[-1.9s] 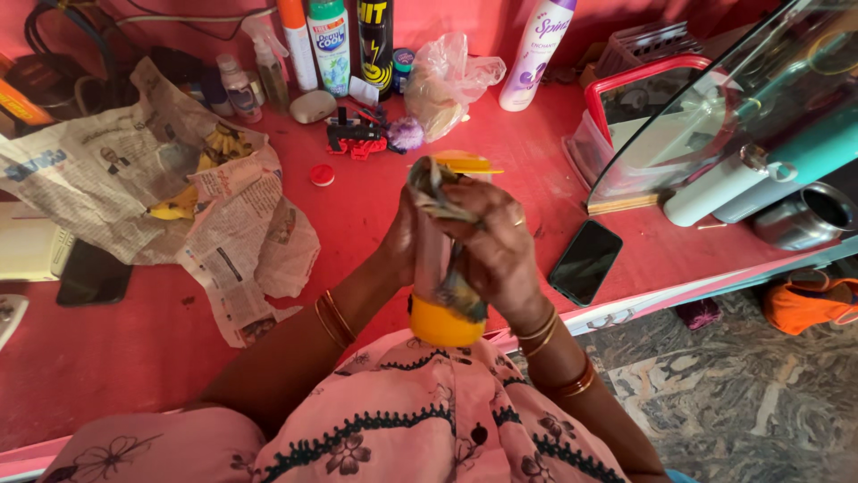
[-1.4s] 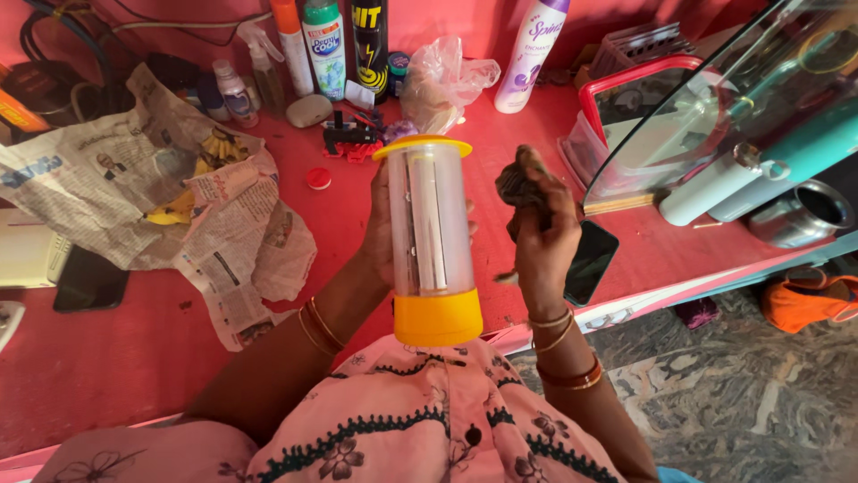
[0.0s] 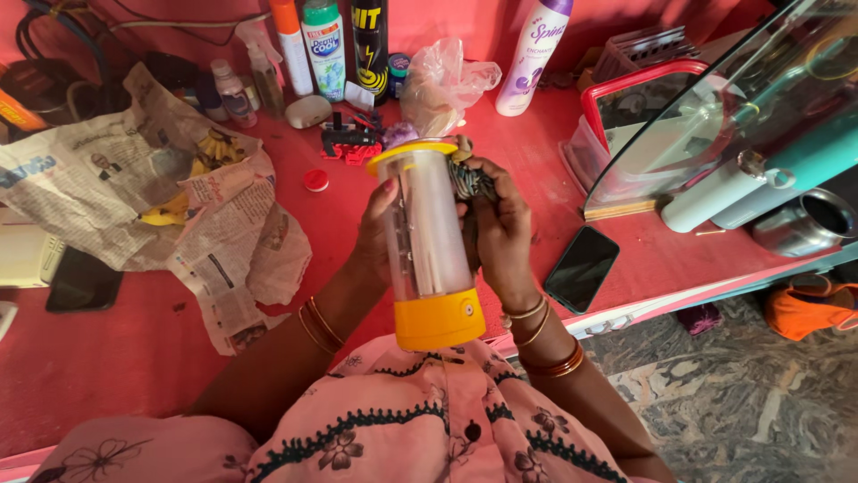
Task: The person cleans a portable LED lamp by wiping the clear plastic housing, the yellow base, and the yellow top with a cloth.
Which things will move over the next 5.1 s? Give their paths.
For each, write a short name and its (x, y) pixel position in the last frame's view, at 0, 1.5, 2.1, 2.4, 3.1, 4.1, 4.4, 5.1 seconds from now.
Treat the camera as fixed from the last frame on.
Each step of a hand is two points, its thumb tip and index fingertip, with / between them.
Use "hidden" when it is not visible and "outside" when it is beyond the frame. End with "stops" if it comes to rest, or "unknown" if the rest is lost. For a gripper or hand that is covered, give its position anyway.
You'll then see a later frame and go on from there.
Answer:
yellow and clear LED lamp: (429, 244) (424, 231) (445, 234) (421, 205) (438, 243) (409, 179) (424, 212) (466, 174)
dark striped cloth: (472, 190) (452, 190) (485, 201) (455, 218) (482, 270) (461, 198) (499, 307) (495, 297)
left hand: (390, 178)/(444, 170) (406, 196)/(416, 161) (421, 185)/(403, 140) (444, 195)/(398, 139) (420, 193)/(426, 148) (376, 138)/(382, 104) (355, 150)/(408, 106) (440, 176)/(465, 146)
right hand: (473, 195)/(465, 166) (435, 212)/(448, 167) (436, 223)/(459, 155) (424, 222)/(457, 162) (488, 199)/(432, 204) (409, 250)/(446, 186) (482, 268)/(448, 215) (519, 239)/(481, 229)

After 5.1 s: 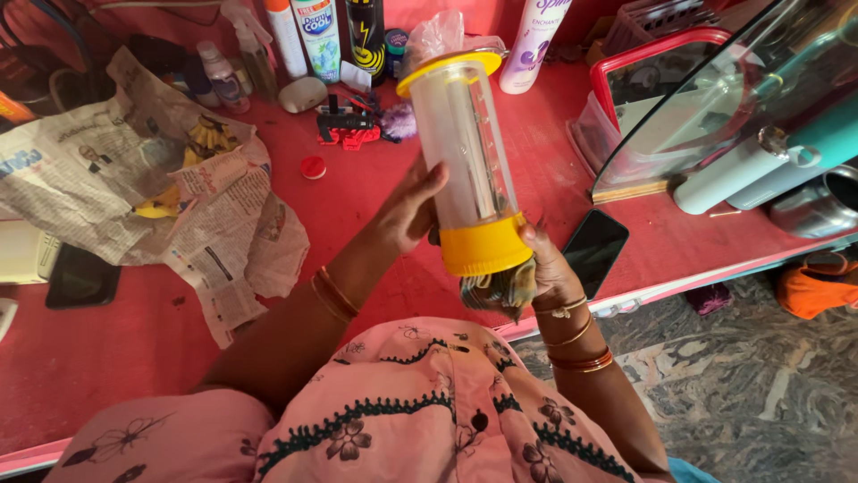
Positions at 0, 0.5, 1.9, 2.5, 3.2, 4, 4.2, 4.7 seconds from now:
yellow and clear LED lamp: (466, 161) (429, 147) (411, 141) stops
dark striped cloth: (499, 287) (511, 226) (502, 240) (452, 218) (456, 213) (470, 211) (460, 213) (449, 218)
left hand: (439, 163)/(465, 131) (453, 142)/(427, 110) (445, 146)/(401, 106) (440, 143)/(395, 107) (440, 145)/(400, 106) stops
right hand: (522, 227)/(483, 217) (502, 198)/(502, 173) (508, 197)/(503, 196) (445, 246)/(441, 233) (443, 243)/(443, 234) (449, 235)/(456, 224) (444, 238)/(445, 231) (431, 245)/(430, 236)

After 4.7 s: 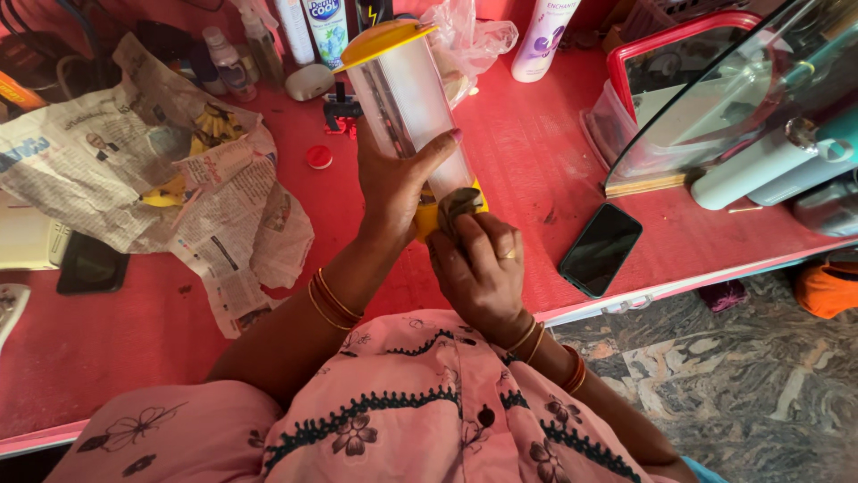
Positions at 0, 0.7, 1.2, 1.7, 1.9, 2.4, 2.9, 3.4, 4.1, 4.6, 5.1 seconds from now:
yellow and clear LED lamp: (414, 127) (414, 133) (412, 133) (411, 135) (410, 136) (411, 131) (407, 128) (409, 131) (408, 132) (395, 126) (390, 129)
dark striped cloth: (459, 209) (459, 214) (457, 214) (457, 212) (459, 213) (486, 261) (476, 226) (475, 228) (470, 231) (487, 262) (489, 254)
left hand: (456, 134)/(413, 97) (453, 139)/(410, 110) (451, 139)/(408, 111) (451, 140)/(407, 110) (451, 138)/(405, 109) (452, 135)/(407, 89) (443, 133)/(396, 103) (446, 136)/(399, 106) (447, 137)/(401, 106) (431, 129)/(390, 99) (423, 131)/(383, 99)
right hand: (439, 236)/(439, 227) (435, 245)/(434, 230) (431, 245)/(434, 230) (429, 247)/(433, 230) (428, 247)/(434, 229) (491, 228)/(497, 212) (456, 267)/(441, 222) (454, 268)/(446, 221) (454, 258)/(465, 219) (502, 215)/(501, 213) (544, 206)/(510, 208)

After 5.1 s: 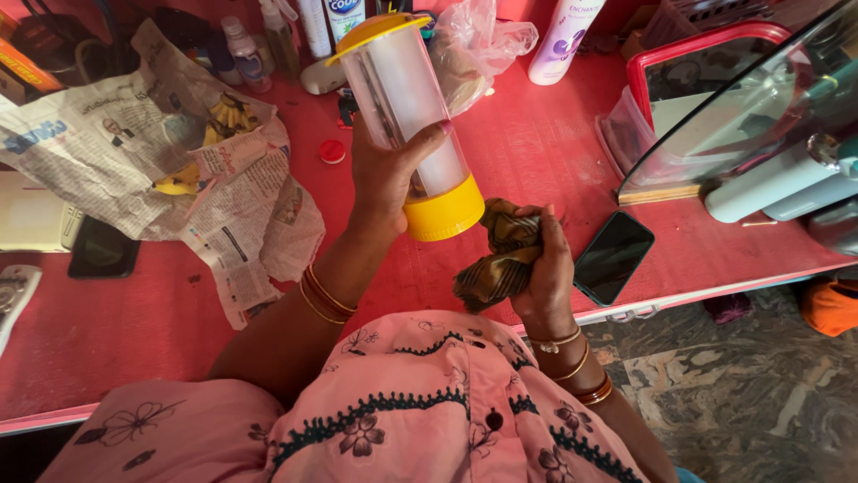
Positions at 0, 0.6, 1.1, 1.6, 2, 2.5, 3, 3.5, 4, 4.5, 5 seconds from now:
yellow and clear LED lamp: (409, 125) (440, 134) (432, 119) (464, 144) (460, 153) (432, 141) (427, 129) (443, 146) (453, 158) (442, 137) (445, 136)
dark striped cloth: (501, 255) (500, 214) (491, 215) (503, 290) (497, 293) (500, 226) (464, 218) (487, 286) (485, 311) (517, 215) (508, 238)
left hand: (442, 128)/(403, 94) (465, 132)/(442, 97) (470, 130)/(438, 87) (477, 161)/(473, 118) (483, 162)/(456, 110) (465, 144)/(420, 102) (463, 143)/(421, 103) (465, 168)/(455, 122) (431, 161)/(480, 126) (488, 183)/(453, 151) (474, 181)/(452, 145)
right hand: (559, 209)/(524, 210) (484, 213)/(488, 177) (489, 209)/(508, 188) (516, 211)/(487, 195) (514, 207)/(481, 201) (493, 216)/(501, 190) (449, 237)/(449, 222) (520, 194)/(511, 188) (521, 251)/(474, 209) (456, 237)/(519, 183) (499, 211)/(510, 189)

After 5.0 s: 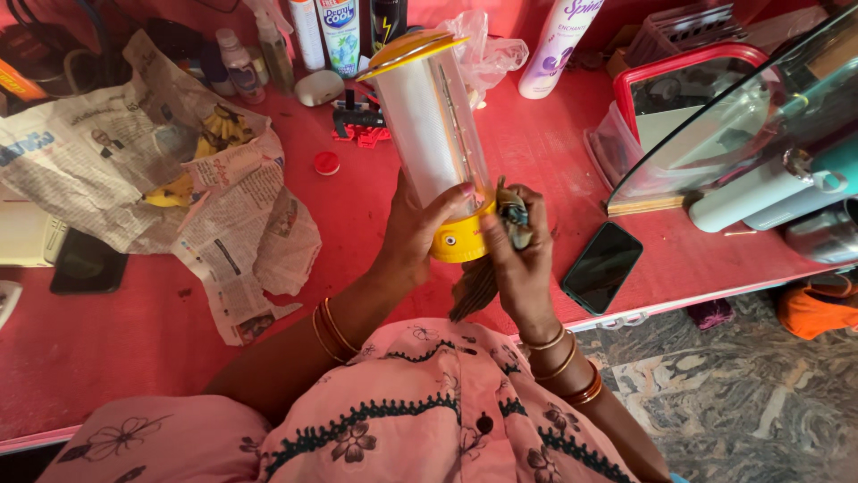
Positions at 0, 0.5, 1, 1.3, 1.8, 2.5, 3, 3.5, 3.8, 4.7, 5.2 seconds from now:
yellow and clear LED lamp: (436, 145) (418, 133) (408, 127) (403, 124) (404, 123) (404, 123) (413, 124) (410, 129) (415, 129) (455, 159) (473, 216)
dark striped cloth: (499, 244) (489, 189) (469, 272) (496, 229) (470, 270) (459, 217) (484, 264) (483, 262) (492, 266) (471, 296) (511, 253)
left hand: (465, 189)/(443, 153) (445, 166)/(428, 140) (431, 163)/(428, 137) (431, 161)/(412, 128) (434, 161)/(411, 130) (428, 162)/(420, 137) (417, 170)/(448, 164) (419, 174)/(443, 163) (425, 177)/(445, 160) (452, 205)/(461, 178) (476, 251)/(471, 190)
right hand: (490, 217)/(500, 197) (467, 233)/(473, 196) (513, 206)/(509, 196) (505, 217)/(507, 204) (493, 216)/(496, 204) (459, 242)/(456, 230) (512, 221)/(505, 206) (471, 252)/(491, 218) (482, 247)/(501, 226) (520, 216)/(508, 207) (521, 205)/(516, 198)

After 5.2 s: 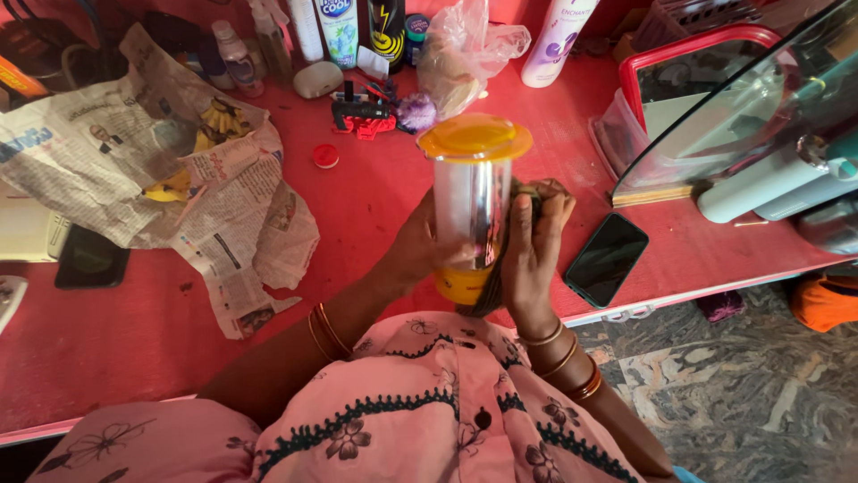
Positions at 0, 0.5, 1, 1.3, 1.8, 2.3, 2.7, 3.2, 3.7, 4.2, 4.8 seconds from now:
yellow and clear LED lamp: (471, 211) (452, 207) (437, 204) (441, 187) (451, 225) (459, 217) (460, 232) (437, 190) (411, 196) (439, 226) (420, 181)
dark striped cloth: (509, 248) (486, 265) (515, 211) (435, 186) (496, 179) (491, 162) (501, 159) (435, 212) (425, 238) (489, 226) (425, 222)
left hand: (474, 246)/(469, 185) (474, 237)/(445, 172) (452, 219)/(432, 180) (438, 199)/(447, 176) (424, 201)/(468, 211) (446, 198)/(450, 182) (448, 213)/(465, 196) (406, 168)/(463, 179) (383, 156)/(435, 163) (399, 184)/(459, 173) (440, 187)/(398, 138)
right hand: (519, 200)/(514, 193) (511, 205)/(479, 186) (522, 192)/(516, 177) (436, 242)/(417, 206) (495, 187)/(484, 161) (481, 208)/(476, 179) (492, 199)/(497, 173) (459, 236)/(445, 226) (454, 259)/(440, 247) (463, 264)/(479, 195) (429, 265)/(432, 230)

